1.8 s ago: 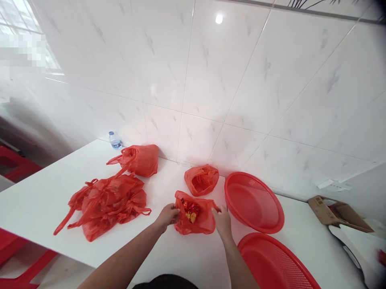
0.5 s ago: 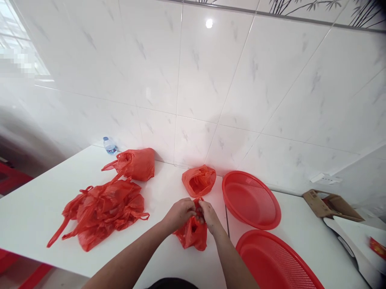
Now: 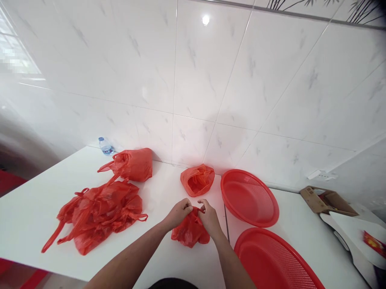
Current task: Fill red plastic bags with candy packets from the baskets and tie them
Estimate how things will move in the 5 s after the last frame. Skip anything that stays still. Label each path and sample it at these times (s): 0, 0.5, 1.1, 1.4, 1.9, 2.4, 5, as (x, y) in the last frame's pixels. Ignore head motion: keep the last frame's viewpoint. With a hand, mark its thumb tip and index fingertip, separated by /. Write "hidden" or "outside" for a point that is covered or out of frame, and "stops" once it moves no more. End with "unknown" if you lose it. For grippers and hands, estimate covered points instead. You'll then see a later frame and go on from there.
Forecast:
red plastic bag: (191, 230) (193, 230) (183, 242) (159, 230) (132, 218) (125, 209) (127, 212)
left hand: (190, 208)/(189, 211) (177, 224)/(178, 226) (182, 243)/(186, 229) (144, 224)/(153, 223) (125, 231)/(130, 216) (154, 211)/(153, 201) unknown
right hand: (199, 211)/(196, 204) (209, 212)/(206, 213) (192, 233)/(189, 233) (197, 249)/(196, 250) outside outside unknown

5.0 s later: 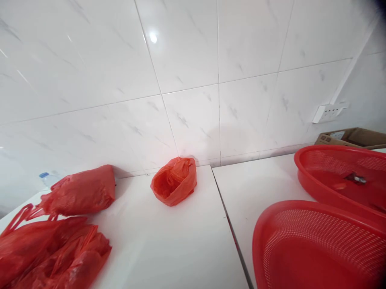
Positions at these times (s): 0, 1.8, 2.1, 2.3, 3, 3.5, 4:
red bag of spare bags: (174, 181) (174, 181) (174, 181) (175, 181) (169, 196) (173, 201) (165, 202)

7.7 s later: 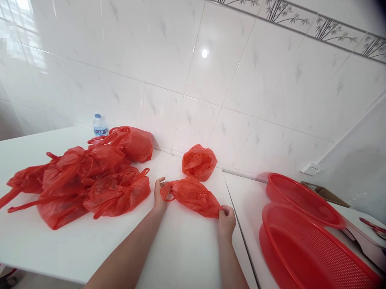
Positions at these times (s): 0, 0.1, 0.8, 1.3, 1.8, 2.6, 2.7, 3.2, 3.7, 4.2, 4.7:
red plastic bag: (193, 197) (193, 198) (199, 201) (198, 198) (197, 195) (206, 202) (205, 205) (203, 204) (188, 200) (198, 198) (205, 199)
left hand: (169, 184)/(164, 180) (169, 183)/(166, 179) (185, 192)/(179, 198) (182, 189)/(177, 196) (177, 186)/(174, 191) (189, 200)/(191, 186) (184, 197)/(188, 194) (215, 228)/(227, 222) (181, 202)/(188, 193) (179, 209)/(182, 206) (192, 191)/(199, 186)
right hand: (222, 211)/(222, 207) (222, 210)/(222, 207) (221, 205)/(220, 204) (220, 204)/(222, 202) (218, 198)/(217, 199) (219, 199)/(220, 198) (220, 199)/(220, 199) (216, 197)/(213, 200) (236, 193)/(230, 195) (214, 202)/(210, 197) (222, 216)/(215, 218)

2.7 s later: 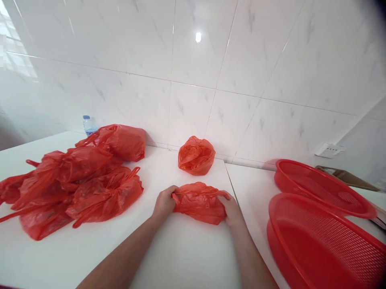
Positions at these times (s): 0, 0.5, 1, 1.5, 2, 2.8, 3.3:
red plastic bag: (200, 202) (195, 203) (181, 198) (193, 195) (200, 195) (202, 190) (203, 191)
left hand: (177, 195)/(181, 191) (201, 235)/(217, 227) (173, 201)/(182, 190) (172, 208)/(175, 205) (186, 187)/(193, 181) (181, 182)/(188, 180) (186, 176)/(189, 168)
right hand: (217, 195)/(217, 195) (212, 193)/(209, 196) (234, 186)/(229, 190) (212, 198)/(208, 193) (220, 213)/(212, 216) (214, 190)/(213, 180) (201, 197)/(202, 186)

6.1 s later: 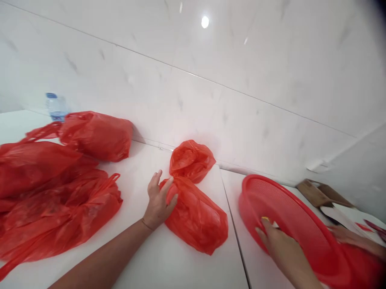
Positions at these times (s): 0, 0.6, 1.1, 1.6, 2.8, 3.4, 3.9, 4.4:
red plastic bag: (195, 215) (197, 222) (186, 227) (191, 247) (199, 242) (196, 236) (199, 240) (196, 241)
red and yellow candy packets: (268, 222) (268, 222) (273, 231) (279, 242) (192, 226) stops
dark red candy packets: hidden outside outside outside hidden hidden (257, 225) (207, 236)
left hand: (174, 193)/(173, 179) (176, 196)/(166, 177) (158, 190)/(159, 194) (158, 190)/(163, 191) (157, 188)/(165, 187) (162, 190)/(169, 189) stops
right hand: (261, 227)/(260, 222) (287, 275)/(281, 248) unknown

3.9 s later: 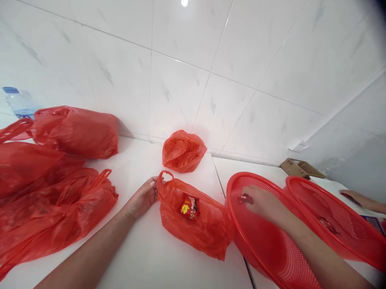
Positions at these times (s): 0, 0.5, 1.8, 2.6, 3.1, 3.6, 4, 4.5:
red plastic bag: (195, 219) (193, 220) (188, 208) (191, 195) (189, 194) (175, 189) (168, 195) (176, 199)
dark red candy packets: (244, 199) (201, 214) (195, 203) hidden hidden hidden hidden hidden
left hand: (156, 181)/(163, 179) (155, 183)/(162, 180) (163, 166)/(160, 169) (151, 154)/(150, 138) (163, 191)/(171, 168) (152, 172)/(157, 170) (151, 186)/(158, 178) (158, 183)/(167, 181)
right hand: (249, 200)/(243, 203) (207, 214)/(202, 196) (217, 212)/(211, 200) (242, 188)/(252, 175) (218, 217)/(245, 198) unknown

